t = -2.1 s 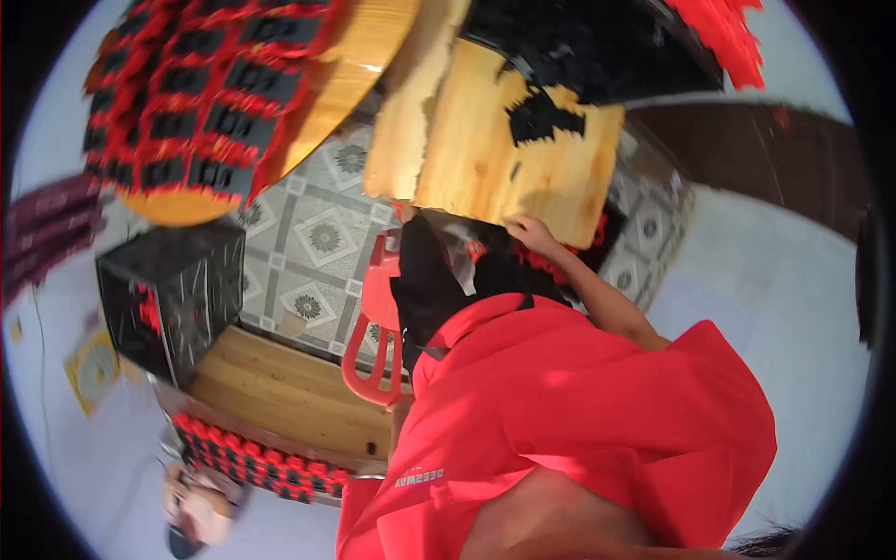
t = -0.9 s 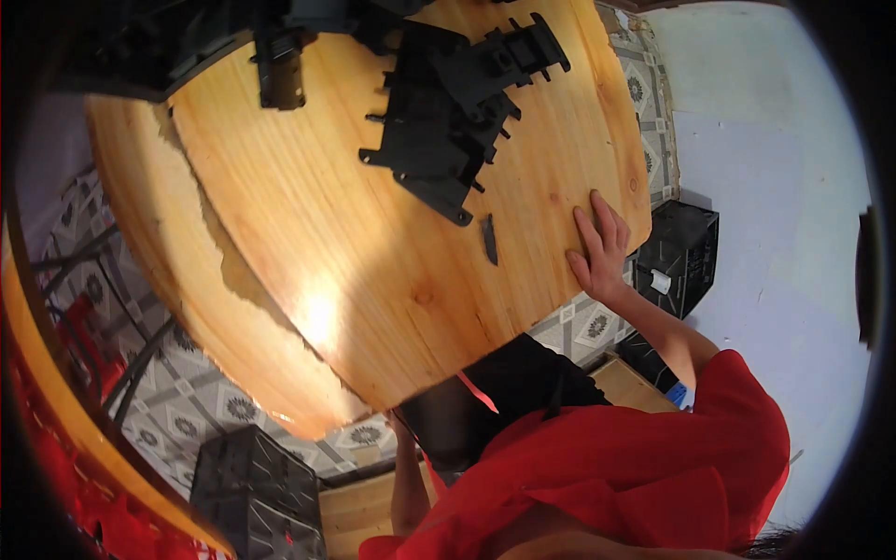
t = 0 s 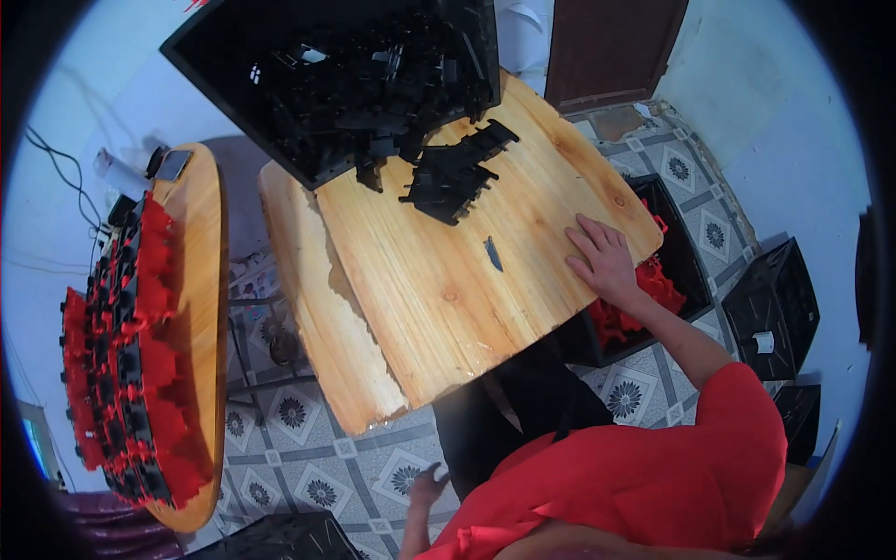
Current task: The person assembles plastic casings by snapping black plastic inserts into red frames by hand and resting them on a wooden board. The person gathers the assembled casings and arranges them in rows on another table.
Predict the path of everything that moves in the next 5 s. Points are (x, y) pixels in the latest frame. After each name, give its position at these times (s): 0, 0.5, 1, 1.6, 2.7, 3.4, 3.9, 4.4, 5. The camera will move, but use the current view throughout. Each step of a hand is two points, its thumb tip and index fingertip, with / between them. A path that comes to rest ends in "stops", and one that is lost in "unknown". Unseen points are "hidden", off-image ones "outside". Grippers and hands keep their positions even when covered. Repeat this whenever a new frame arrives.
red plastic frame: hidden hidden hidden hidden hidden hidden (590, 317) (619, 291) (510, 408)
bunch of black plastic inserts: (357, 105) (357, 105) (357, 105) (361, 126) (377, 256) (372, 238) stops
left hand: (452, 474)/(435, 465) (404, 381)/(377, 328) (299, 45)/(245, 44) (335, 87)/(316, 74) (352, 253)/(304, 250) (331, 311)/(286, 297) (427, 346)/(364, 319) (418, 353)/(356, 333) (529, 434)/(464, 365)
right hand: (573, 262)/(572, 231) (564, 253)/(564, 226) (565, 260)/(568, 233) (575, 258)/(582, 234) (567, 244)/(573, 228) (629, 304)/(647, 292) (578, 379)/(589, 363) (651, 288)/(649, 282) (543, 341)/(529, 316)

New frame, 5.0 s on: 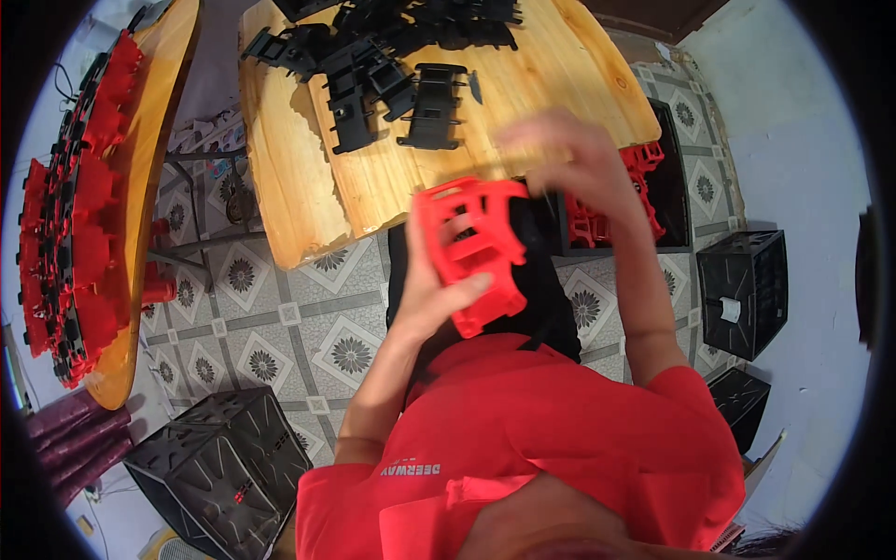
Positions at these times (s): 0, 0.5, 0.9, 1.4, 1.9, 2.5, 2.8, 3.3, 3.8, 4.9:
red plastic frame: (469, 255) (347, 263) (369, 223) (370, 207) (398, 192) (414, 202) (424, 201) (293, 203) (286, 131) (289, 121)
black plastic insert: (435, 106) (511, 84) (510, 110) (522, 129) (445, 195) (414, 208) (426, 206) (291, 200) (279, 118) (281, 108)
black plastic insert: (349, 101) (349, 101) (349, 101) (349, 101) (349, 101) (349, 101) (349, 101) (349, 101) (374, 99) (389, 104)
left hand: (487, 278)/(424, 192) (295, 279)/(317, 237) (314, 233)/(330, 195) (325, 215)/(327, 182) (353, 191)/(360, 161) (385, 200)/(377, 164) (398, 185)/(360, 153) (261, 199)/(266, 183) (244, 127)/(243, 143) (552, 227)/(546, 180)
right hand: (521, 164)/(509, 132) (516, 95)/(550, 76) (549, 100)/(556, 92) (534, 139)/(530, 125) (472, 245)/(459, 219) (445, 231)/(436, 184) (399, 169)/(394, 134) (388, 175)/(397, 116) (387, 104)/(373, 75) (617, 168)/(618, 165)

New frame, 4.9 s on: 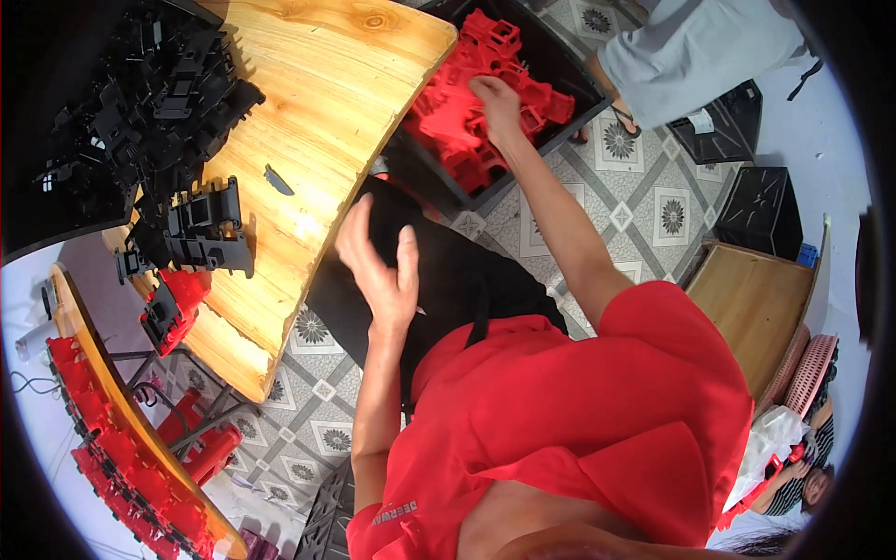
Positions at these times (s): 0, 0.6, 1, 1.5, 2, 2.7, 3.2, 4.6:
red plastic frame: (455, 112) (319, 324) (284, 367) (284, 349) (272, 356) (262, 376) (220, 364) (216, 353)
black plastic insert: (207, 252) (207, 252) (214, 243) (253, 368) (268, 354) (260, 386) (210, 366) (205, 361)
left hand: (400, 234)/(354, 203) (338, 366)/(275, 310) (282, 423)/(255, 352) (267, 378)/(240, 323) (264, 378)/(232, 327) (239, 395)/(229, 374) (243, 350)/(201, 382) (342, 204)/(272, 193)
right hand: (463, 85)/(463, 81) (253, 253)/(234, 242) (231, 244)/(211, 241) (304, 361)/(271, 367) (317, 354)/(283, 364) (290, 381)/(262, 331) (216, 290)/(208, 261) (471, 86)/(477, 81)

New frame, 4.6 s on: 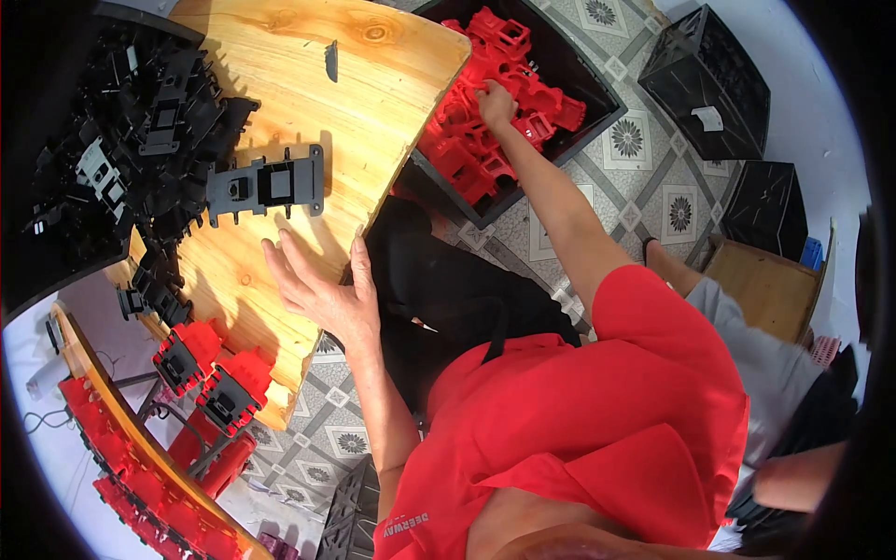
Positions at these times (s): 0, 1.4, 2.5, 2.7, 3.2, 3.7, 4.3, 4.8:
red plastic frame: (469, 112) (309, 329) (323, 336) (311, 397) (262, 478) (127, 394) (134, 278) (130, 298)
black plastic insert: (266, 185) (286, 309) (323, 352) (317, 416) (279, 501) (119, 396) (122, 277) (116, 309)
black plastic insert: (147, 298) (147, 298) (147, 298) (147, 298) (139, 292) (169, 206) (149, 223) hidden
left hand: (356, 238)/(280, 233) (260, 390)/(257, 316) (289, 374)/(253, 334) (299, 440)/(240, 418) (269, 514)/(250, 492) (111, 415)/(106, 395) (110, 287)/(128, 280) (280, 390)/(217, 401)
right hand: (480, 89)/(486, 83) (331, 335)/(327, 293) (367, 363)/(322, 307) (360, 420)/(304, 369) (146, 307)/(127, 311) (177, 220)/(155, 232) (175, 256)/(156, 248) (189, 357)/(176, 297)

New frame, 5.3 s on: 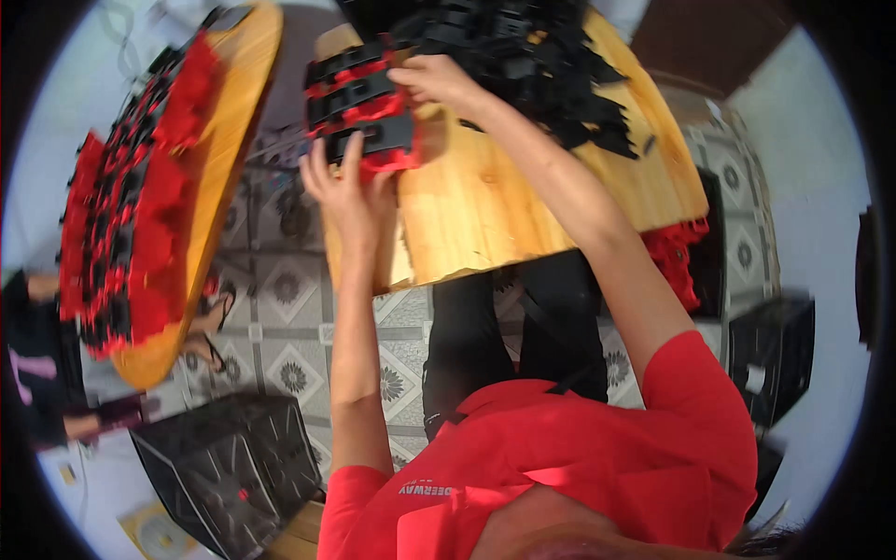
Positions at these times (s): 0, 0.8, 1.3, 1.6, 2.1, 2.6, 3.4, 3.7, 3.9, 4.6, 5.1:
red plastic frame: hidden hidden (599, 252) (661, 268) (525, 262) (501, 253) (508, 254) (497, 262) (474, 247) (370, 212) (365, 197)
black plastic insert: hidden (616, 160) (616, 160) (616, 160) (616, 160) (643, 176) (522, 241) (505, 254) (475, 244) (367, 207) (363, 188)
left hand: (380, 175)/(355, 138) (577, 198)/(554, 156) (565, 203)/(543, 162) (569, 211)/(552, 170) (497, 245)/(506, 215) (437, 227)/(467, 213) (461, 255)/(471, 208) (470, 251)/(456, 209) (426, 246)/(432, 204) (395, 246)/(313, 236) (420, 238)/(373, 223)
right hand: (385, 83)/(392, 79) (681, 201)/(683, 195) (594, 252)/(606, 233) (683, 274)/(688, 270) (636, 246)/(637, 230) (664, 175)/(672, 160) (541, 282)/(574, 276) (530, 291)/(560, 278) (554, 264)/(577, 213) (396, 195)/(405, 181) (636, 246)/(635, 246)

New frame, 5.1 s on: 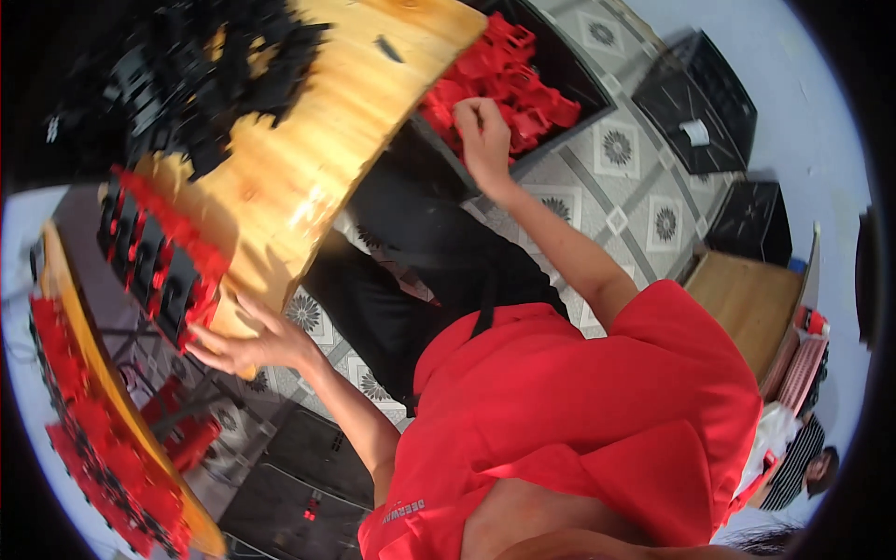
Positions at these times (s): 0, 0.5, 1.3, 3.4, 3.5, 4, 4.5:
red plastic frame: hidden (483, 130) (448, 249) (299, 264) (310, 257) (315, 276) (259, 347)
black plastic insert: (287, 73) (287, 73) (287, 73) (314, 240) (321, 240) (324, 257) (265, 336)
left hand: (238, 290)/(194, 317) (369, 241)/(342, 227) (412, 285)/(393, 155) (300, 265)/(272, 232) (299, 270)/(280, 231) (298, 259)/(248, 252) (231, 368)/(223, 347)
right hand: (459, 111)/(460, 111) (484, 131)/(488, 115) (422, 160)/(399, 168) (337, 271)/(311, 250) (317, 245)/(288, 206) (259, 258)/(249, 238) (291, 342)/(260, 295)

